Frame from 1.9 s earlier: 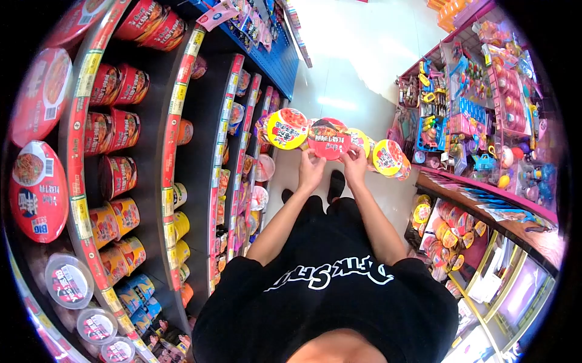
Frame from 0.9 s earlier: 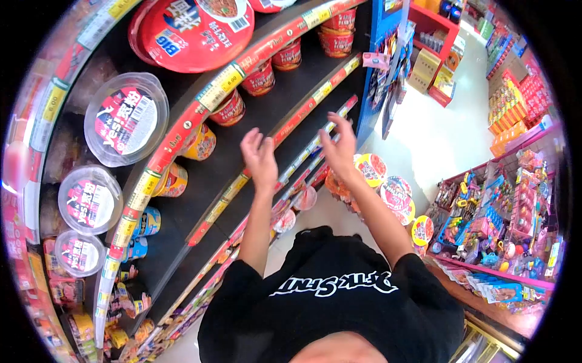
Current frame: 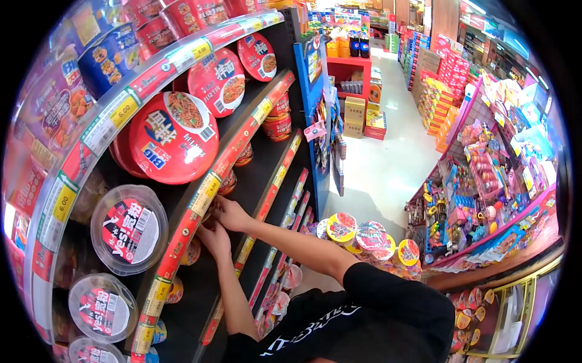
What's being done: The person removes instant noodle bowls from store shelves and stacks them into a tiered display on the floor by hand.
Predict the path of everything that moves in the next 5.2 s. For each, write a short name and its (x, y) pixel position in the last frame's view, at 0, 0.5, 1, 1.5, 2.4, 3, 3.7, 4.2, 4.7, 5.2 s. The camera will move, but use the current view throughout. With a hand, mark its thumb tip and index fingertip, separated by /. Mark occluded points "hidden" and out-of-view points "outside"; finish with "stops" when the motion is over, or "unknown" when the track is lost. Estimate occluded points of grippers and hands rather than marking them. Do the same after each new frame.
red instant noodle bowl: (210, 215) (252, 208) (377, 213) (407, 241) (397, 244) stops
red instant noodle bowl: (219, 162) (219, 162) (219, 162) (219, 162) (219, 162) (219, 162) (219, 162) (224, 161) (230, 160) (265, 165)
left hand: (213, 214)/(193, 209) (286, 230)/(256, 224) (385, 242)/(377, 224) (409, 257)/(403, 245) (398, 259)/(392, 249) (396, 256)/(390, 248) (277, 209)/(266, 205) (211, 167)/(207, 167) (217, 159)/(214, 153) (268, 189)/(254, 184)
right hand: (210, 208)/(210, 197) (283, 217)/(282, 202) (395, 231)/(400, 220) (416, 251)/(418, 245) (408, 252)/(410, 247) (409, 250)/(414, 245) (318, 204)/(319, 193) (212, 169)/(212, 159) (210, 162)/(213, 151) (282, 188)/(284, 176)

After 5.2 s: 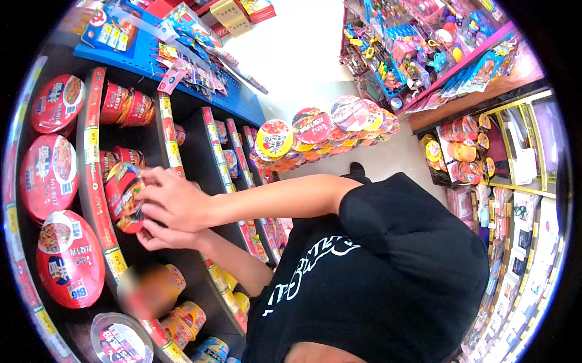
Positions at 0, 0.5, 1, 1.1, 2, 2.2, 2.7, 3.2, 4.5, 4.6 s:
red instant noodle bowl: (127, 197) (246, 117) (278, 122) (278, 124) (392, 102) (395, 106) (382, 110) stops
left hand: (143, 222)/(137, 221) (246, 142)/(231, 145) (275, 140)/(261, 138) (275, 141)/(263, 139) (394, 126)/(381, 112) (398, 129)/(387, 116) (394, 127)/(382, 122) (389, 128)/(375, 123) (320, 124)/(306, 122) (274, 126)/(261, 125)
right hand: (149, 211)/(143, 197) (269, 127)/(269, 121) (296, 131)/(295, 128) (296, 132)/(295, 129) (409, 114)/(412, 107) (411, 117)/(414, 111) (398, 115)/(400, 111) (396, 115)/(398, 108) stops

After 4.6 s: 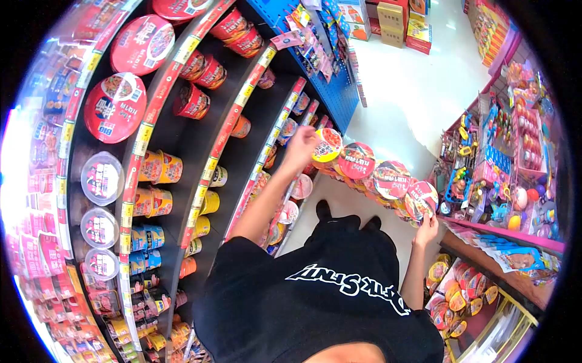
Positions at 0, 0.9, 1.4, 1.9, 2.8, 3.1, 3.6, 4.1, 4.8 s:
red instant noodle bowl: (421, 200) (421, 198) (421, 200) (425, 204) (423, 206) (428, 209) hidden hidden hidden
red instant noodle bowl: (192, 102) (190, 108) (305, 119) (408, 182) (410, 182) (407, 177) (417, 187) stops
red instant noodle bowl: (193, 65) (193, 65) (193, 65) (193, 65) (193, 65) (193, 65) (193, 65) (193, 65) (188, 89)
left hand: (320, 138)/(314, 129) (179, 113)/(186, 116) (288, 129)/(285, 134) (400, 180)/(393, 184) (403, 184)/(394, 180) (398, 174)/(388, 174) (357, 157)/(358, 160) (278, 150)/(282, 150) (178, 98)/(182, 94)
right hand: (427, 213)/(431, 211) (426, 210)/(430, 209) (426, 211)/(430, 211) (425, 210)/(429, 213) (424, 211)/(432, 211) (431, 221)/(436, 221) (434, 215)/(440, 216) (303, 165)/(305, 160) (192, 93)/(198, 79)

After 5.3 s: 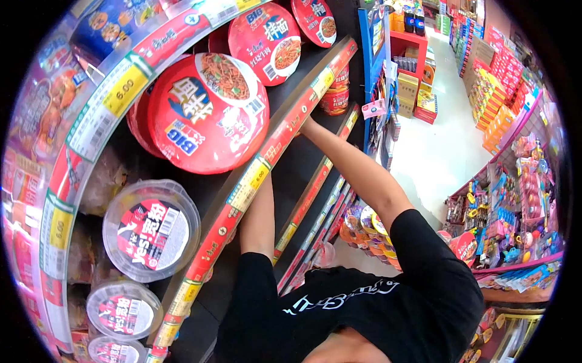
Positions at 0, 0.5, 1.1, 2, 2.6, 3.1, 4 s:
red instant noodle bowl: (301, 122) (319, 111) (433, 209) (443, 234) stops
left hand: (265, 110)/(263, 108) (306, 121)/(299, 114) (422, 219)/(413, 204) (431, 239)/(428, 225) (430, 234)/(423, 222) (375, 166)/(364, 160) (274, 122)/(272, 121)
right hand: (276, 110)/(278, 99) (318, 130)/(326, 110) (432, 230)/(439, 224) (439, 252)/(443, 248) (438, 258)/(445, 252) (422, 220)/(427, 211) (288, 132)/(300, 114)

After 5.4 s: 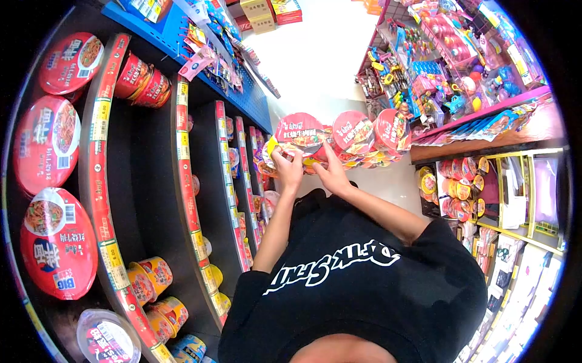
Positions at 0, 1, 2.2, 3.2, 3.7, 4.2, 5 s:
black noodle bowl with yellow label: hidden hidden outside outside outside outside (271, 298)
left hand: (298, 151)/(280, 146) (308, 151)/(288, 146) (219, 256)/(210, 260) (295, 315)/(290, 312) outside outside (293, 317)/(269, 322)
right hand: (315, 164)/(325, 140) (321, 165)/(331, 145) (237, 254)/(252, 250) (302, 327)/(312, 319) outside outside (306, 302)/(300, 287)

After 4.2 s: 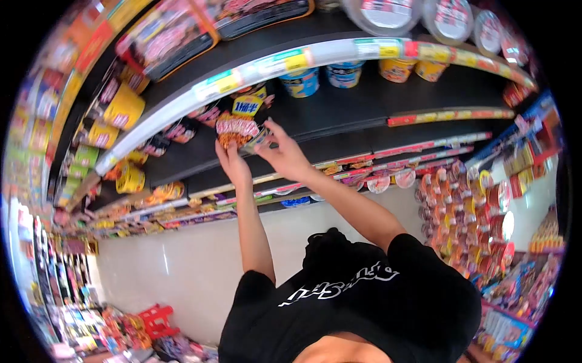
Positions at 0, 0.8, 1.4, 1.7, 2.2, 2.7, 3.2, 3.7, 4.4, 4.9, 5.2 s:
black noodle bowl with yellow label: (241, 125) (478, 170) (521, 210) (521, 209) (518, 203) (518, 202) (517, 202) (517, 201) (510, 202) stops
left hand: (229, 141)/(222, 136) (476, 189)/(467, 168) (517, 213)/(517, 198) (517, 207)/(517, 197) (513, 201)/(513, 191) (513, 199)/(513, 190) (510, 199)/(510, 190) (510, 198)/(510, 189) (502, 184)/(493, 181) (497, 182)/(490, 184) (498, 181)/(492, 184)
right hand: (256, 148)/(267, 123) (487, 198)/(493, 192) (520, 229)/(522, 229) (522, 225)/(524, 227) (519, 218)/(522, 221) stops

